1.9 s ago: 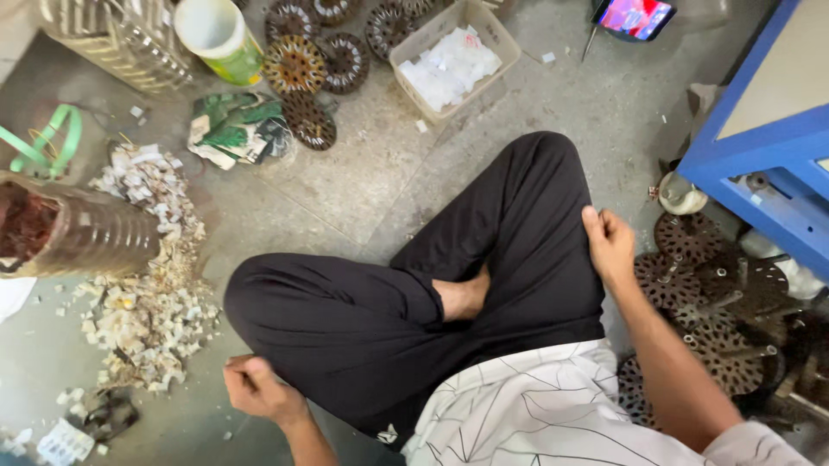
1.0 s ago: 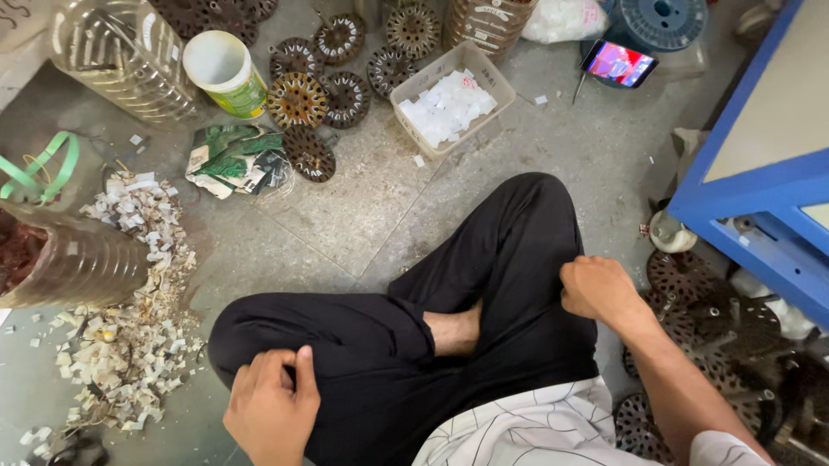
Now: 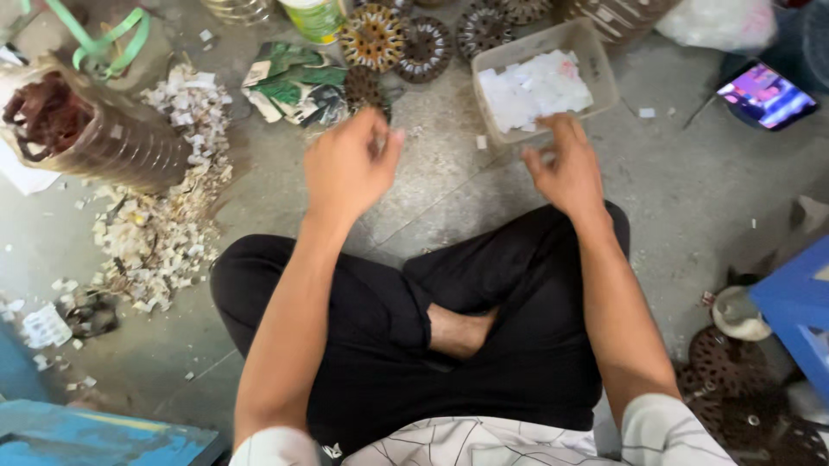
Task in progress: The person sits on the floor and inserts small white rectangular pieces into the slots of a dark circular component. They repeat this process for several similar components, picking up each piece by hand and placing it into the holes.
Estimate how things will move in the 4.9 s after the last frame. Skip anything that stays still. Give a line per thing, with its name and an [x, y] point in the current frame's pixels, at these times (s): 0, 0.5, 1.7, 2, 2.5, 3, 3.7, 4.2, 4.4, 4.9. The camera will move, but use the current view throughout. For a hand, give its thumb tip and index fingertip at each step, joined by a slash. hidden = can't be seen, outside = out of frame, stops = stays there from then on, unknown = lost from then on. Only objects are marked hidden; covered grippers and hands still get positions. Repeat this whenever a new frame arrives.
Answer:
dark slotted stator disc with shaft: [365, 93] [341, 85] [413, 98] [431, 87] [398, 126] [430, 174] [419, 176] stops
plastic tub of white pieces: [544, 82] [564, 93] [568, 102] stops
small white rectangular piece: [481, 141] [481, 141] [481, 141] [481, 141] [481, 141] [481, 141] [481, 141] [448, 132] [450, 132] [432, 140]
left hand: [392, 140]/[373, 148] [374, 111]/[327, 96] [383, 122]/[362, 96] [403, 146]/[405, 99] [391, 136]/[379, 126] [422, 170]/[409, 156] [407, 149]/[400, 130] [413, 149]/[410, 136] [414, 150]/[411, 136] [431, 152]/[425, 130]
right hand: [524, 160]/[534, 134] [564, 142]/[578, 140] [492, 146]/[496, 130] [426, 135]/[435, 78] [403, 152]/[403, 143] [527, 94]/[528, 89] [464, 133]/[461, 128] [464, 133]/[462, 128] [464, 137]/[458, 123] [451, 149]/[453, 135]

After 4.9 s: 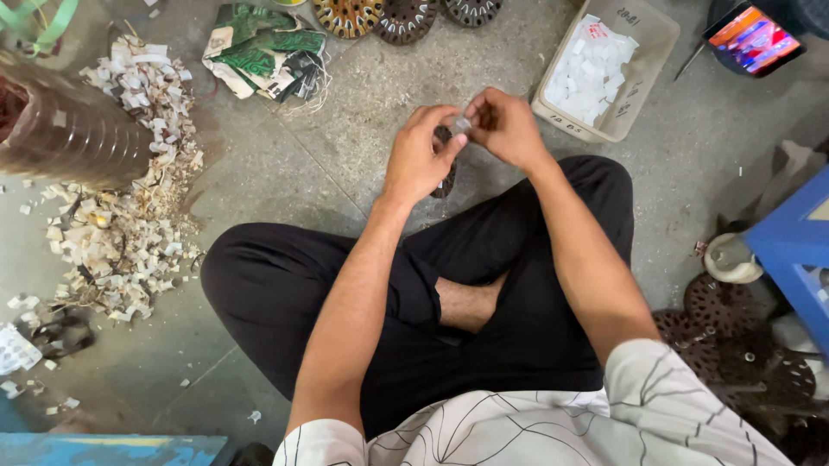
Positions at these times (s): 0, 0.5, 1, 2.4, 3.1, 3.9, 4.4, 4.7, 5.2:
small white rectangular piece: [460, 124] [465, 118] [471, 121] [467, 124] [450, 147] [448, 149] [452, 146] stops
left hand: [460, 138]/[455, 115] [454, 117]/[455, 111] [457, 124]/[454, 118] [442, 133]/[424, 124] [430, 133]/[430, 137] [421, 147]/[426, 132] [424, 154]/[426, 134] [422, 152]/[425, 135] [427, 158]/[430, 135]
right hand: [470, 131]/[473, 115] [463, 128]/[467, 122] [467, 124]/[467, 117] [464, 133]/[465, 118] [452, 147]/[448, 138] [448, 148]/[448, 145] [452, 150]/[449, 142] stops

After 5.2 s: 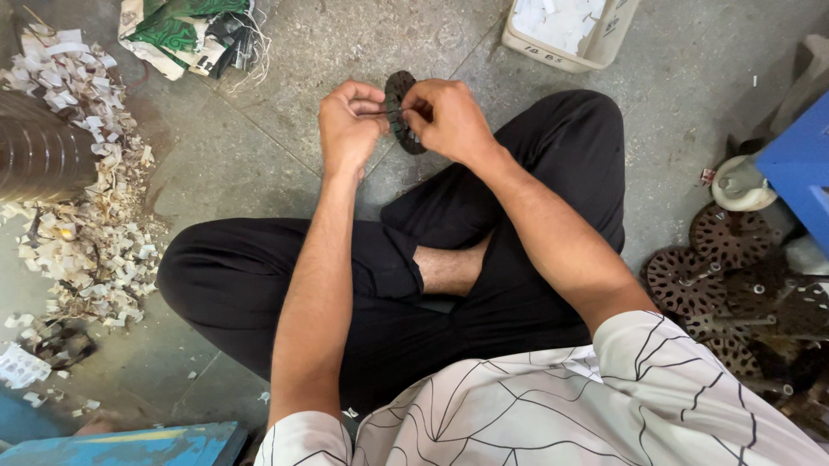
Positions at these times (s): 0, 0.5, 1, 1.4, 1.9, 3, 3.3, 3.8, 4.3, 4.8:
dark slotted stator disc with shaft: [405, 113] [410, 112] [409, 114] [406, 118] [406, 118] [406, 118] [406, 118] [419, 114] [410, 123] [415, 131]
plastic tub of white pieces: [569, 22] [569, 22] [547, 29] [514, 36] stops
handful of white pieces: hidden hidden hidden hidden hidden [522, 55] [518, 45] [493, 68] [465, 94] [435, 122]
left hand: [384, 124]/[382, 97] [388, 112]/[387, 93] [399, 97]/[380, 97] [439, 123]/[416, 99] outside [386, 105]/[377, 94] [379, 105]/[370, 93] [406, 122]/[404, 95] [394, 104]/[385, 98] [411, 106]/[409, 101]
right hand: [409, 115]/[408, 107] [437, 86]/[434, 75] [478, 51]/[494, 65] [482, 79]/[485, 30] [496, 65]/[492, 49] outside/[532, 25] outside/[517, 21] [510, 10]/[491, 28] [434, 56]/[401, 98] [429, 63]/[397, 95]

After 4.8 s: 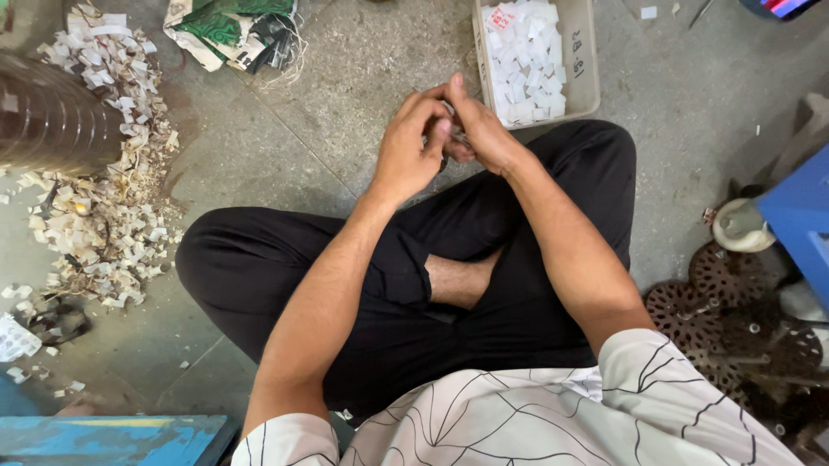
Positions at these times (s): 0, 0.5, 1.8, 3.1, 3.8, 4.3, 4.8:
dark slotted stator disc with shaft: [438, 136] [438, 136] [438, 136] [427, 138] [441, 139] [444, 155] [444, 155]
handful of white pieces: [459, 136] hidden hidden hidden hidden [476, 144] hidden
small white rectangular piece: hidden [424, 120] [440, 129] [426, 139] hidden hidden hidden
small white rectangular piece: hidden hidden hidden hidden hidden [472, 139] [431, 122]
left hand: [438, 118]/[437, 113] [417, 116]/[415, 104] [434, 133]/[430, 131] [403, 139]/[414, 124] [423, 131]/[429, 110] [465, 145]/[465, 133] [421, 119]/[420, 110]
right hand: [460, 80]/[424, 107] [435, 119]/[435, 112] [446, 129]/[446, 118] [432, 140]/[431, 132] [446, 108]/[435, 103] [480, 78]/[443, 114] [443, 127]/[445, 111]

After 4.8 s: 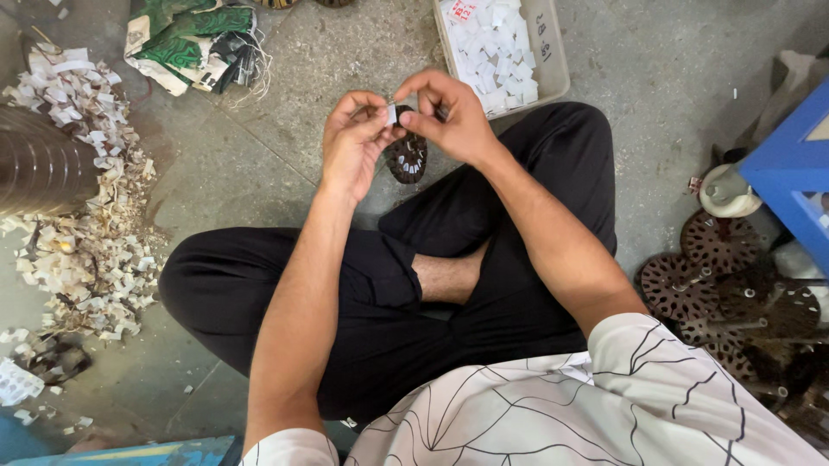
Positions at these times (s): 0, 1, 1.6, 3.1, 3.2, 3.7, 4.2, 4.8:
dark slotted stator disc with shaft: [405, 148] [405, 148] [402, 139] [398, 133] [399, 134] [406, 137] stops
small white rectangular piece: [392, 114] [406, 124] [410, 100] [396, 127] [398, 126] hidden hidden hidden
left hand: [383, 112]/[380, 103] [401, 127]/[397, 126] [390, 127]/[376, 100] [375, 134]/[373, 110] [370, 131]/[371, 107] [424, 135]/[420, 127] [386, 105]/[389, 101] [396, 109]/[393, 108]
right hand: [405, 117]/[404, 101] [408, 123]/[412, 122] [416, 106]/[412, 88] [402, 130]/[401, 122] [396, 121]/[395, 117] [436, 68]/[394, 92] [403, 118]/[398, 109] [405, 108]/[409, 105]

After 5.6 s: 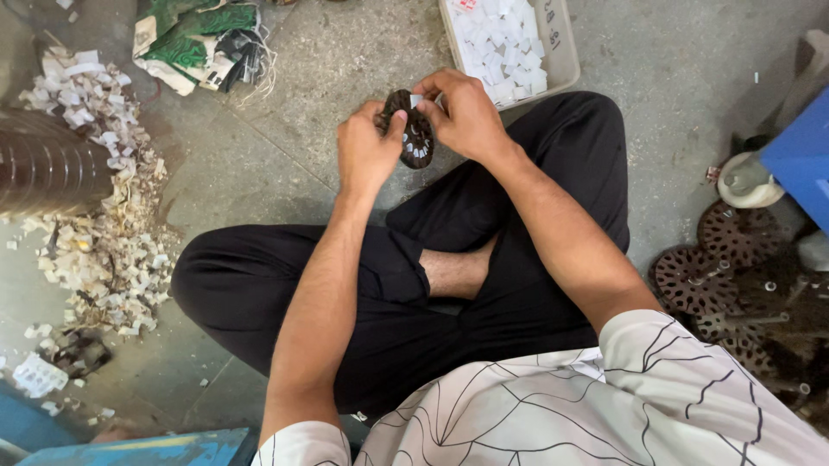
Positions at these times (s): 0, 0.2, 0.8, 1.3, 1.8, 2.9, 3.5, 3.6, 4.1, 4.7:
small white rectangular piece: [416, 100] [408, 108] [403, 115] [399, 121] [401, 120] hidden hidden hidden hidden hidden
small white rectangular piece: hidden hidden hidden hidden hidden [399, 97] [401, 117] [401, 117] [407, 93] [406, 112]
left hand: [403, 113]/[391, 109] [395, 112]/[384, 112] [382, 111]/[379, 103] [379, 116]/[381, 105] [383, 127]/[379, 106] [390, 94]/[389, 94] [397, 103]/[403, 101] [398, 103]/[404, 99] [404, 99]/[401, 96] [404, 110]/[401, 109]
right hand: [424, 105]/[421, 90] [416, 112]/[412, 97] [405, 122]/[401, 112] [409, 122]/[408, 112] [408, 126]/[405, 116] [410, 119]/[409, 98] [408, 115]/[403, 106] [410, 113]/[406, 106] [416, 98]/[416, 92] [412, 112]/[412, 103]

